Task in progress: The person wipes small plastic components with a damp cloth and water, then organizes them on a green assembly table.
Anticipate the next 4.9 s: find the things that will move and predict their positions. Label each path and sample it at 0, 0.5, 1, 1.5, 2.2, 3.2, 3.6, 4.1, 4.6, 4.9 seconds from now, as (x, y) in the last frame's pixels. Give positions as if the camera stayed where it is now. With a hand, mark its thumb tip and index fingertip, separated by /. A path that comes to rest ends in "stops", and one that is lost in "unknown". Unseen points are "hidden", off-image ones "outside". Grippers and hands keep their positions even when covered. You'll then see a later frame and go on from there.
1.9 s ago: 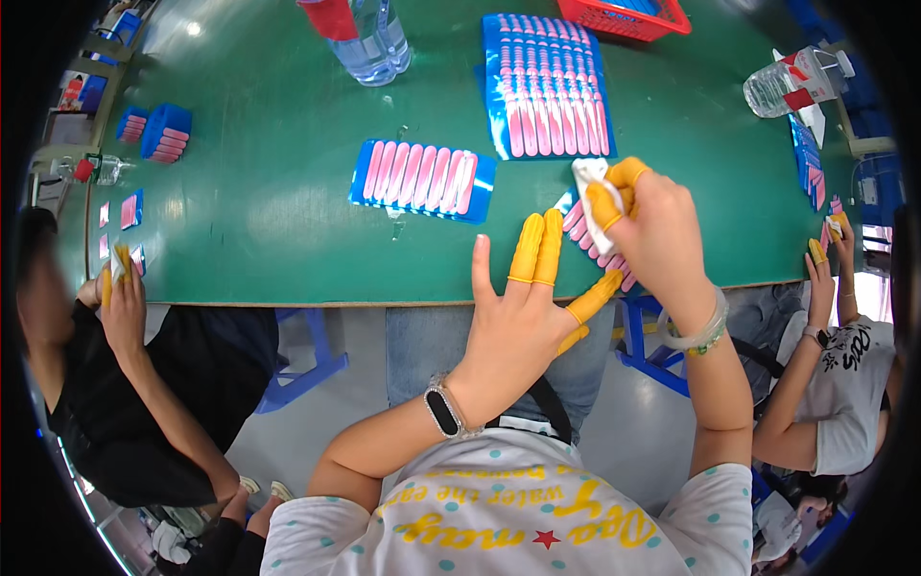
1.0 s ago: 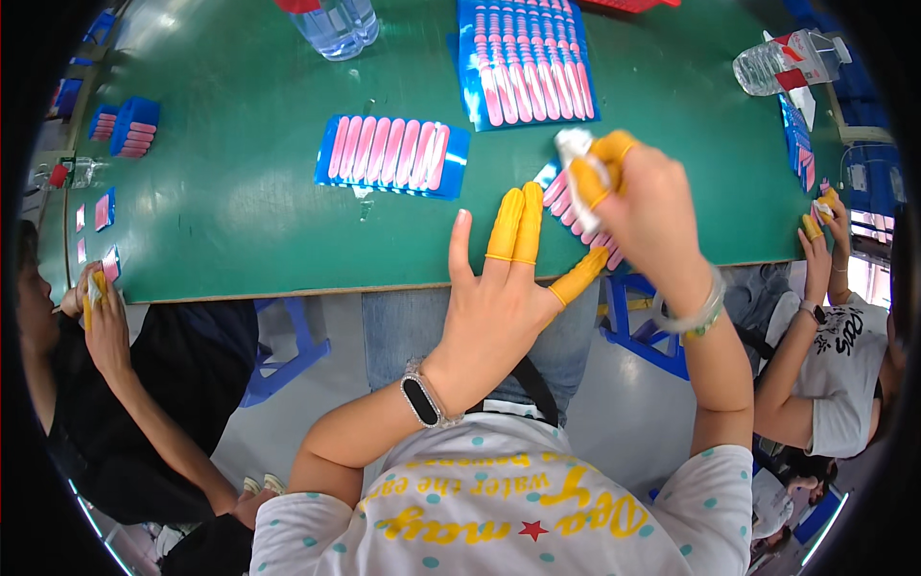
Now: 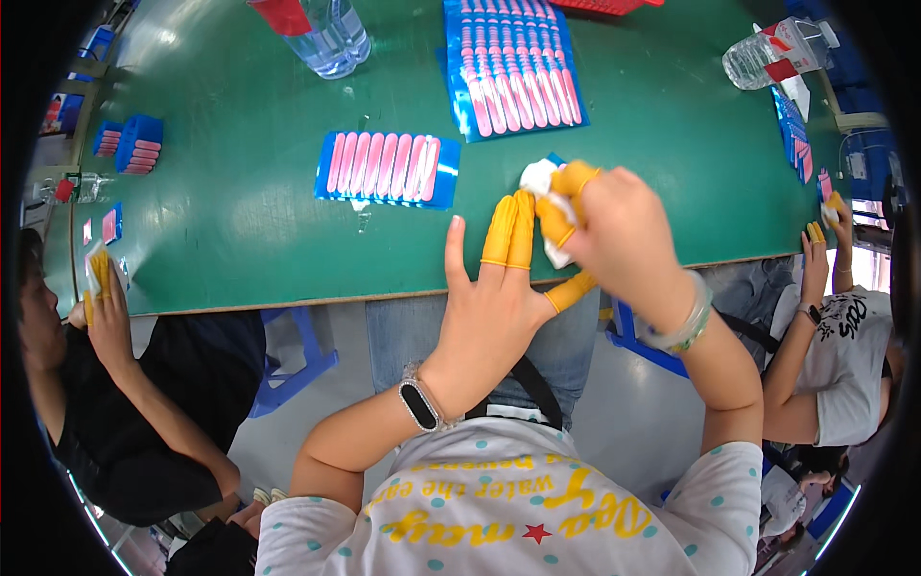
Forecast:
white cloth: (545, 199) (583, 156) (551, 201) (562, 179) (583, 158) (584, 188) (586, 208) (604, 227) (607, 267) (639, 269)
blue sheet of pink plastic pieces: (582, 210) (584, 211) (575, 212) (567, 212) (582, 208) (566, 200) (569, 201) (579, 203) (588, 199) (499, 179)
right hand: (564, 225)/(560, 194) (588, 167)/(591, 147) (562, 224)/(563, 199) (565, 199)/(570, 175) (588, 168)/(596, 151) (590, 229)/(598, 217) (594, 252)/(604, 246) (601, 252)/(617, 239) (603, 283)/(620, 273) (633, 277)/(649, 265)

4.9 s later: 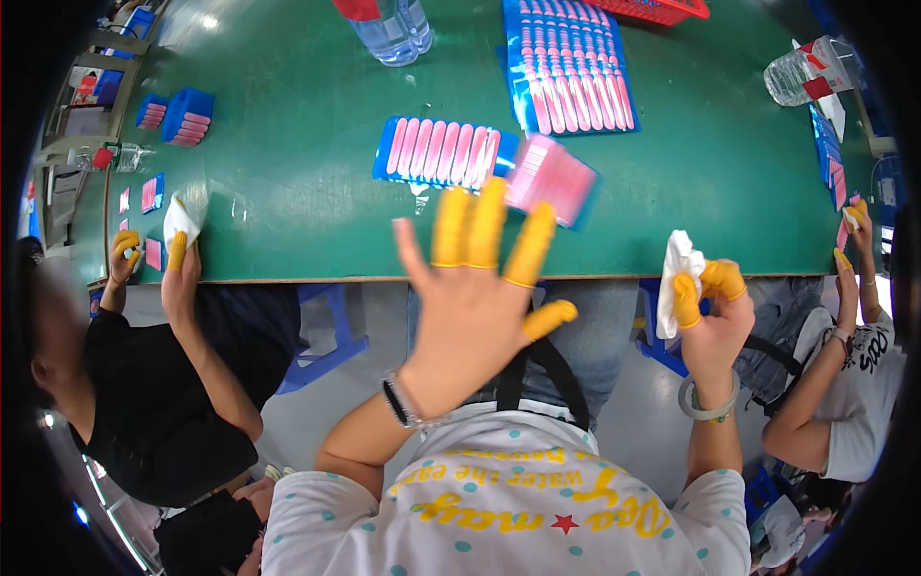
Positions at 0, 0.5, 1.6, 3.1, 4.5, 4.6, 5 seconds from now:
white cloth: (676, 276) (700, 218) (687, 203) (582, 227) (688, 188) (691, 185) (695, 184)
blue sheet of pink plastic pieces: (550, 180) (451, 160) stops
blue sheet of pink plastic pieces: (580, 105) (580, 105) (580, 105) (522, 240) (522, 234) (521, 235) (514, 239)
left hand: (558, 308)/(546, 211) (477, 254)/(441, 183) outside (521, 329)/(502, 265) (496, 301)/(482, 252) (501, 307)/(485, 260) (521, 319)/(499, 261)
right hand: (670, 284)/(685, 273) (702, 222)/(715, 213) (707, 210)/(700, 176) (600, 234)/(605, 197) (691, 187)/(692, 164) (701, 185)/(702, 161) (707, 184)/(709, 160)

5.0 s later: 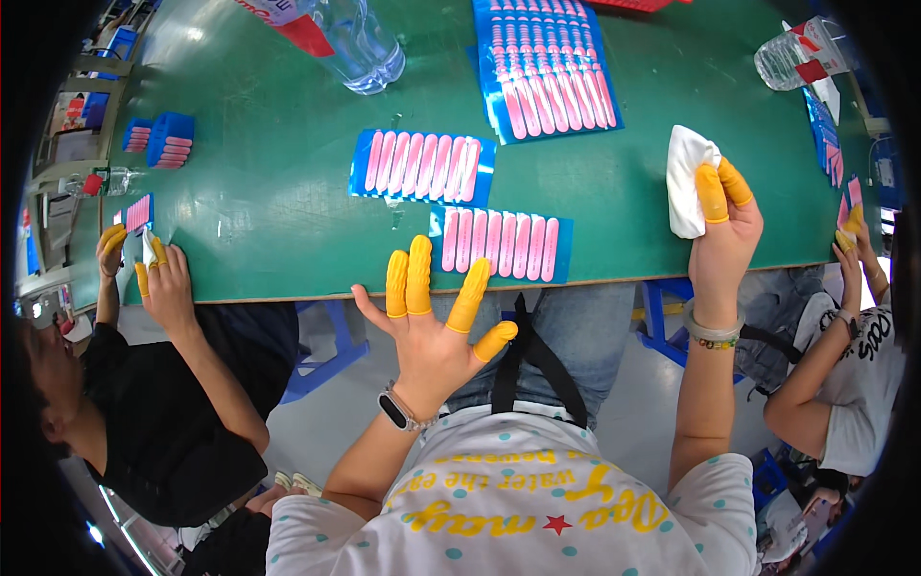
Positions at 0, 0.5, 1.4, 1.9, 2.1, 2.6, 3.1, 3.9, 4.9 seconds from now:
white cloth: (688, 179) (691, 174) (690, 177) (684, 173) (688, 176) (699, 167) (691, 206) (666, 162) (710, 163)
large clear water bottle with red label: (340, 36) (340, 36) (340, 36) (340, 36) (340, 36) outside (484, 52) (474, 85) (368, 21)
blue sheet of pink plastic pieces: (499, 245) (551, 264) (411, 166) (420, 165) stops
left hand: (512, 324)/(486, 267) (548, 330)/(539, 279) (399, 210)/(401, 178) (421, 216)/(411, 174) (390, 191)/(352, 143) (443, 15)/outside (430, 46)/outside (435, 68)/(601, 81) outside
right hand: (700, 178)/(701, 152) (704, 176)/(709, 151) (701, 175)/(703, 150) (698, 169)/(699, 144) (702, 174)/(704, 150) (715, 178)/(706, 135) (725, 200)/(713, 155) (683, 163)/(664, 127) (726, 165)/(716, 140)

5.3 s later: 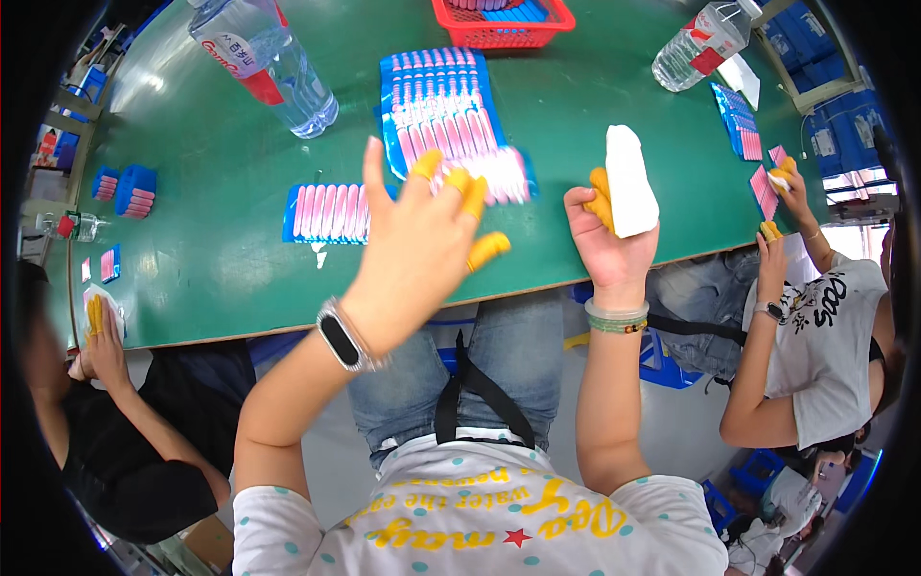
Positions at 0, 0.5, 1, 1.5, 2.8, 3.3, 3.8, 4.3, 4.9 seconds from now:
white cloth: (630, 180) (522, 203) (496, 214) (487, 221) (528, 193) (563, 186) (541, 217) (576, 218) (576, 271)
blue sheet of pink plastic pieces: (481, 179) (526, 234) (519, 225) (511, 217) (514, 222) (525, 227) (515, 218) (523, 227) (520, 224)
left hand: (486, 235)/(473, 184) (509, 324)/(537, 273) (498, 322)/(533, 274) (491, 312)/(535, 272) (474, 290)/(504, 249) (475, 289)/(509, 247) (476, 283)/(517, 251) (473, 283)/(517, 251) (478, 291)/(511, 249)
right hand: (641, 182)/(628, 158) (545, 188)/(539, 172) (508, 228)/(511, 211) (501, 219)/(503, 200) (533, 224)/(547, 221) (560, 220)/(569, 193) (546, 241)/(561, 245) (570, 248)/(587, 245) (567, 275)/(580, 257)

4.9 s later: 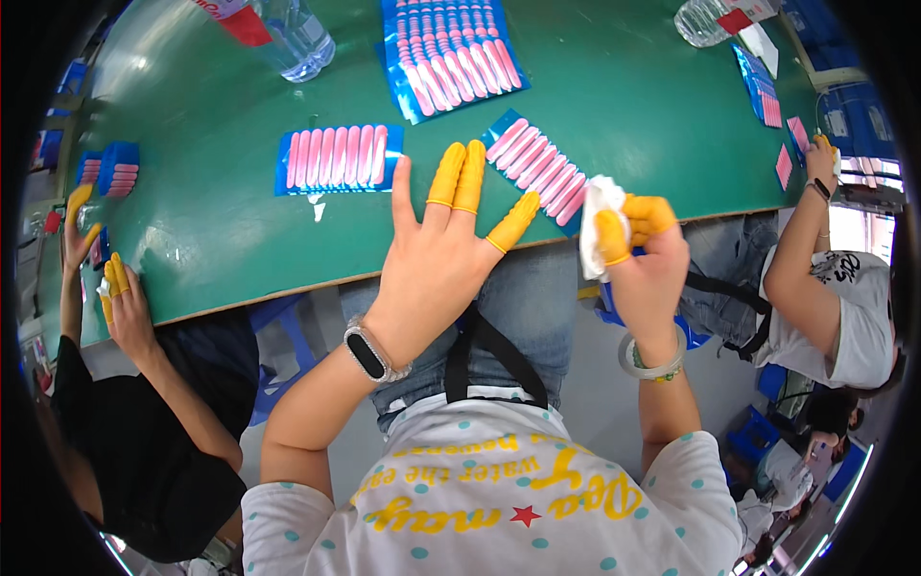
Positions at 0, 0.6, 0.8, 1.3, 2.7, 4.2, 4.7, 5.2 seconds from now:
white cloth: (599, 222) (611, 158) (613, 157) (614, 159) (535, 129) (517, 149) (545, 165) (591, 149)
blue sheet of pink plastic pieces: (537, 170) (325, 160) stops
blue sheet of pink plastic pieces: (460, 76) (460, 76) (460, 76) (493, 115) (547, 181) (529, 169) (537, 169) (545, 177)
left hand: (490, 243)/(527, 197) (350, 238)/(319, 192) (382, 230)/(349, 181) (499, 211)/(465, 142) (491, 240)/(551, 221) (494, 238)/(553, 216) (482, 238)/(521, 190) (485, 237)/(533, 197)
right hand: (589, 226)/(602, 207) (616, 150)/(626, 143) (617, 152)/(627, 144) (615, 156)/(625, 143) (537, 140)/(543, 120) (536, 177)/(549, 175) (551, 196)/(569, 188) (580, 185)/(597, 171)

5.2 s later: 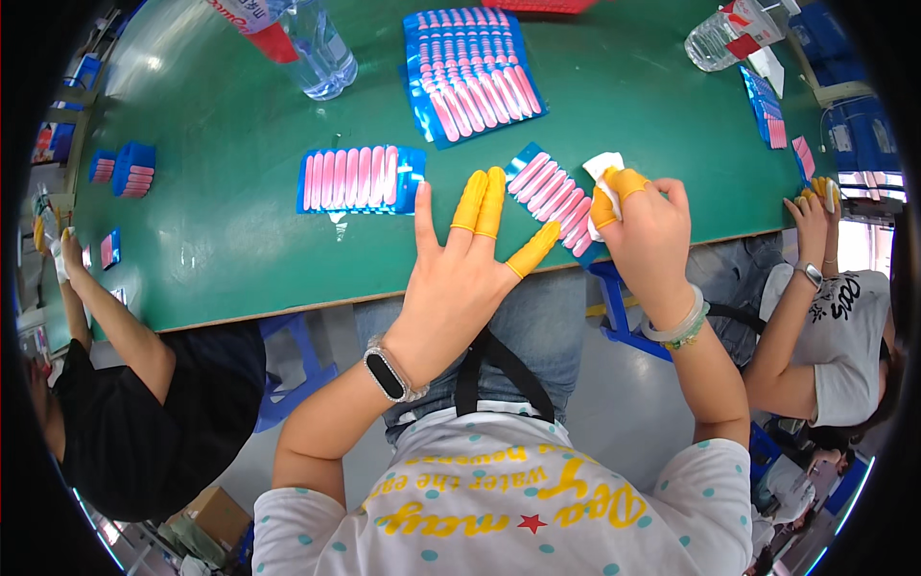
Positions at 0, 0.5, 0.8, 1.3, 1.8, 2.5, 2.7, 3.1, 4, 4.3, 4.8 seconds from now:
white cloth: (603, 176) (582, 240) (591, 249) (582, 269) (591, 269) (593, 256) (595, 255) (597, 253) (592, 257) (596, 250) (562, 218)
blue sheet of pink plastic pieces: (558, 202) (557, 197) (560, 197) (557, 200) (578, 200) (348, 180) stops
left hand: (499, 258)/(547, 221) (497, 259)/(550, 226) (497, 258)/(552, 225) (497, 259)/(552, 226) (549, 219)/(542, 142) (286, 193)/(255, 166) (289, 189)/(260, 161) (295, 194)/(264, 158) (294, 194)/(263, 167) (416, 242)/(384, 170) (560, 291)/(530, 191)
right hand: (591, 210)/(608, 197) (578, 268)/(590, 239) (593, 266)/(602, 242) (587, 282)/(599, 261) (587, 282)/(600, 263) (596, 254)/(601, 238) (596, 254)/(602, 239) (596, 252)/(602, 235) (594, 254)/(599, 236) (603, 237)/(600, 209) (581, 231)/(572, 184)

